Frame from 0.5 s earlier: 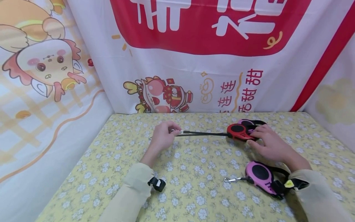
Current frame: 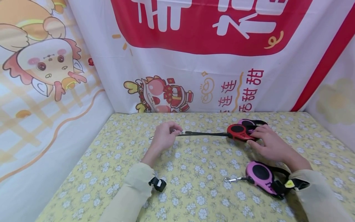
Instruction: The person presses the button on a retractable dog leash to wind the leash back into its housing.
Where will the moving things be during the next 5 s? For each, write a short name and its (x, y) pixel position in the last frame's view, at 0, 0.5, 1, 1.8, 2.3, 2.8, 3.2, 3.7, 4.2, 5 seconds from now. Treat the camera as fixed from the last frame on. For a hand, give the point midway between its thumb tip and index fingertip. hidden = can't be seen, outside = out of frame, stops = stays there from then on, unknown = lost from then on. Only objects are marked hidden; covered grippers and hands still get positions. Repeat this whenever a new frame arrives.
red retractable leash: (242, 131) (240, 133) (239, 134) (237, 134) (234, 136) (234, 137) (231, 138) (231, 138) (229, 136) (226, 138)
left hand: (178, 130) (179, 131) (179, 131) (181, 132) (182, 134) (182, 134) (185, 136) (185, 135) (187, 136) (188, 138)
right hand: (244, 139) (242, 141) (242, 141) (240, 141) (237, 143) (236, 143) (233, 145) (235, 144) (232, 145) (229, 145)

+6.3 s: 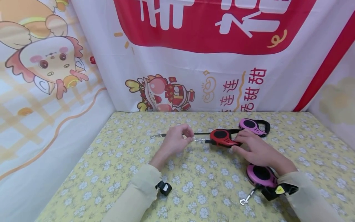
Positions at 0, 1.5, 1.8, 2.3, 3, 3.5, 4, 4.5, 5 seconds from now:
red retractable leash: (225, 137) (239, 137) (246, 137) (251, 139) stops
left hand: (191, 137) (205, 139) (210, 145) (218, 152) (207, 143) (196, 140) (193, 139) stops
right hand: (229, 145) (242, 142) (249, 144) (255, 148) (254, 142) (256, 138) (255, 141) (255, 142) (256, 144)

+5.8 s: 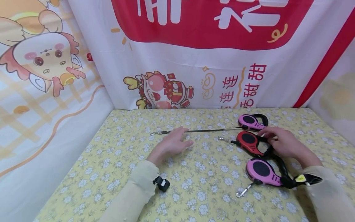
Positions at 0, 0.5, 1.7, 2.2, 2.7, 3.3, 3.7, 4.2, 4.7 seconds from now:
pink retractable leash: (252, 121) (252, 121) (253, 124) (253, 123) (253, 120) (265, 111) (268, 107) (271, 107) (266, 106)
left hand: (188, 134) (178, 131) (158, 137) (157, 131) (157, 127) (153, 110) (151, 108) (152, 109) (157, 109)
right hand: (260, 137) (260, 129) (254, 130) (254, 134) (252, 128) (265, 119) (269, 117) (272, 118) (266, 118)

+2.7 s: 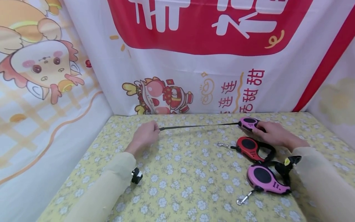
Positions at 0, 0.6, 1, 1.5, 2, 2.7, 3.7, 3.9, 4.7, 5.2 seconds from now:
pink retractable leash: (253, 125) (264, 116) (267, 112) (270, 112) (265, 111) (261, 113) (257, 115) (257, 115) (256, 115) (254, 116)
left hand: (156, 132) (152, 115) (150, 113) (151, 114) (155, 115) (159, 116) (163, 117) (164, 117) (166, 118) (167, 119)
right hand: (251, 132) (265, 123) (268, 122) (271, 123) (266, 123) (261, 124) (258, 124) (258, 124) (256, 126) (255, 127)

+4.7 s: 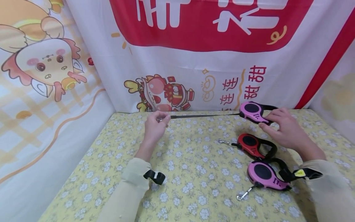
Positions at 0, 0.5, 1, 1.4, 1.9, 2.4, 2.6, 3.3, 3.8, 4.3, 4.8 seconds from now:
pink retractable leash: (257, 113) (255, 113) (253, 114) (252, 115) (251, 116) (250, 116) (249, 116) (248, 116) (247, 118) stops
left hand: (167, 115) (168, 116) (170, 118) (172, 119) (173, 120) (174, 121) (175, 121) (176, 122) (177, 122) (179, 123) (180, 124)
right hand: (257, 123) (256, 124) (253, 125) (253, 126) (252, 126) (251, 127) (250, 127) (249, 127) (248, 127) stops

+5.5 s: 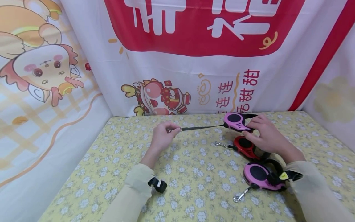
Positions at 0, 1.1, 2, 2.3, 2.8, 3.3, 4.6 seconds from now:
pink retractable leash: (239, 122) (237, 124) (235, 126) (234, 127) (234, 126) (233, 127) (231, 129)
right hand: (241, 131) (239, 132) (236, 135) (236, 136) (235, 136) (234, 136) (232, 137)

